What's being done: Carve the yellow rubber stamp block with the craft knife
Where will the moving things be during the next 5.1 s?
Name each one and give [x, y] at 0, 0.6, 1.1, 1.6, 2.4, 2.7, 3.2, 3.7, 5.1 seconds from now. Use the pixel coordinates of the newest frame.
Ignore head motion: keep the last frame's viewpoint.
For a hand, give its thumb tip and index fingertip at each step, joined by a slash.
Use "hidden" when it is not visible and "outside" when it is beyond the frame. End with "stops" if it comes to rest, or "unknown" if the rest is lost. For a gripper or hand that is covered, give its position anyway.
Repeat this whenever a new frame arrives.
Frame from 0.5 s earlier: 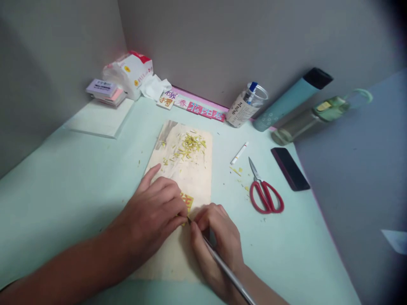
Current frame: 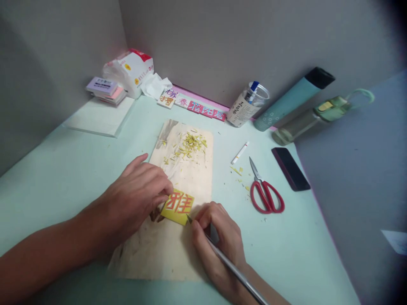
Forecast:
yellow rubber stamp block: [177, 207] [180, 209] [179, 214] stops
silver craft knife: [228, 262] [242, 253] [239, 252] [230, 255] [234, 259] [233, 260] [237, 260] [237, 254] [213, 261]
left hand: [162, 192]/[166, 198] [177, 219]/[190, 204] [170, 228]/[187, 199] [171, 226]/[186, 202] [176, 228]/[186, 202] [176, 229]/[186, 201] [174, 226]/[183, 202] [173, 229]/[184, 201] [175, 229]/[182, 205]
right hand: [200, 220]/[203, 238] [205, 216]/[214, 234] [202, 214]/[210, 232] [202, 215]/[206, 232] [199, 218]/[206, 236] [198, 220]/[205, 239] [199, 220]/[208, 239] [203, 215]/[210, 233] [196, 227]/[197, 248]

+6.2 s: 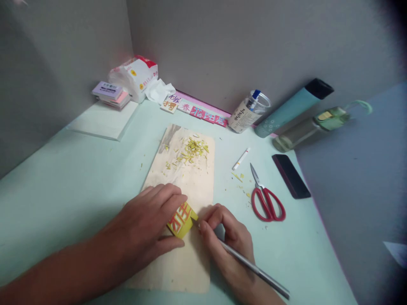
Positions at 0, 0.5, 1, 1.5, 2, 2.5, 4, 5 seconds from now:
silver craft knife: [240, 257] [220, 268] [217, 269] [231, 263] [231, 262] [231, 267] [225, 267] [217, 265]
left hand: [172, 231]/[187, 206] [174, 230]/[189, 206] [174, 230]/[189, 206] [181, 223]/[198, 212] [185, 211]/[192, 218] [186, 201]/[187, 213] [176, 224]/[189, 205] [174, 219]/[189, 208]
right hand: [203, 221]/[214, 240] [197, 231]/[198, 249] [198, 230]/[196, 250] [204, 224]/[209, 244] [203, 223]/[207, 241] [203, 226]/[207, 244] [199, 236]/[198, 250] [195, 238]/[193, 251]

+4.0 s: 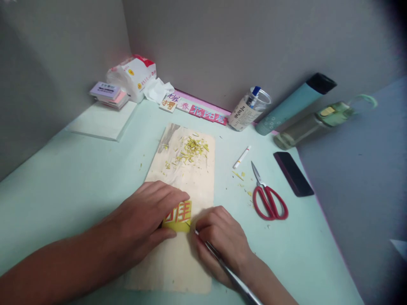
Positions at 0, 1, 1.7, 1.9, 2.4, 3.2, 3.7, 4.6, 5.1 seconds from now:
silver craft knife: [226, 268] [218, 265] [222, 276] [223, 279] [224, 285] [217, 268] [229, 263] [233, 266] [232, 266]
right hand: [200, 236]/[198, 250] [195, 239]/[193, 251] [196, 238]/[195, 251] [196, 240]/[192, 251] [199, 246]/[193, 253] [201, 234]/[197, 248] [204, 226]/[205, 243] [201, 229]/[207, 244] [202, 228]/[206, 246]

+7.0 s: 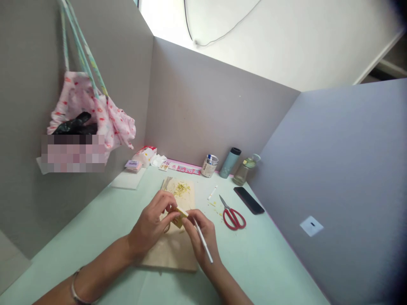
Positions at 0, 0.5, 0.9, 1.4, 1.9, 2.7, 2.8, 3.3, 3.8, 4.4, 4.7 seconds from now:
yellow rubber stamp block: [179, 216] [179, 218] [179, 222] [180, 224] [177, 230] [176, 237] [177, 230] [181, 216] stops
silver craft knife: [202, 238] [201, 241] [198, 240] [197, 239] [202, 232] [202, 228] [204, 226] [208, 232] [211, 224] stops
left hand: [176, 210]/[178, 211] [177, 212]/[179, 213] [175, 213]/[181, 217] [174, 218]/[177, 223] [175, 220]/[174, 223] [174, 217]/[171, 219] [174, 208]/[172, 211] [175, 205]/[172, 210] [176, 207]/[173, 209] [176, 204]/[173, 209] [176, 205]/[177, 204]
right hand: [185, 218]/[183, 223] [184, 220]/[181, 225] [183, 223]/[181, 227] [181, 225]/[180, 230] [181, 224]/[183, 231] [182, 228]/[183, 233] [185, 224]/[185, 228] [188, 220]/[187, 219] [193, 213]/[192, 217] stops

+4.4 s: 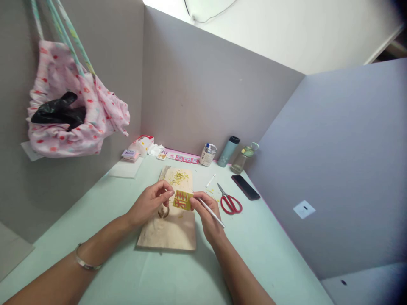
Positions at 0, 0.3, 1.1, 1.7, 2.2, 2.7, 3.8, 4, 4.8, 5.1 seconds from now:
yellow rubber stamp block: [182, 200] [182, 201] [182, 200] [182, 199] [182, 201] [183, 205] [180, 203] [179, 204] [178, 210] [180, 211]
silver craft knife: [209, 208] [209, 208] [209, 210] [208, 210] [208, 209] [212, 207] [213, 204] [211, 203] [212, 195] [210, 195]
left hand: [174, 191]/[172, 195] [174, 191]/[176, 190] [176, 198]/[175, 196] [176, 199]/[176, 197] [177, 199]/[176, 197] [179, 197]/[180, 198] [176, 206]/[178, 200] [177, 211]/[179, 199] [172, 216]/[181, 197] [172, 215]/[182, 198]
right hand: [191, 199]/[190, 202] [190, 199]/[190, 203] [190, 199]/[190, 199] [190, 199]/[190, 199] [190, 199]/[190, 200] [191, 198]/[192, 204] [199, 195]/[200, 192] [197, 194]/[196, 192] [200, 191]/[196, 191] [198, 192]/[198, 194]

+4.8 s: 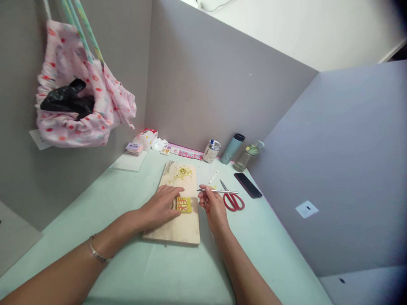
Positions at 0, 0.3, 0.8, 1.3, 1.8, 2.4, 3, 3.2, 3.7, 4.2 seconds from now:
silver craft knife: [218, 191] [216, 192] [209, 194] [210, 201] [209, 200] [209, 200] [211, 200] [211, 200] stops
left hand: [177, 210]/[186, 192] [177, 209]/[187, 193] [181, 211]/[185, 198] [179, 212]/[184, 199] [179, 212]/[183, 200] [179, 210]/[182, 200] [180, 210]/[183, 200] [180, 209]/[183, 200] [180, 210]/[183, 200] [182, 215]/[188, 196]
right hand: [206, 187]/[201, 187] [204, 188]/[203, 190] [193, 190]/[194, 195] [194, 197]/[195, 200] stops

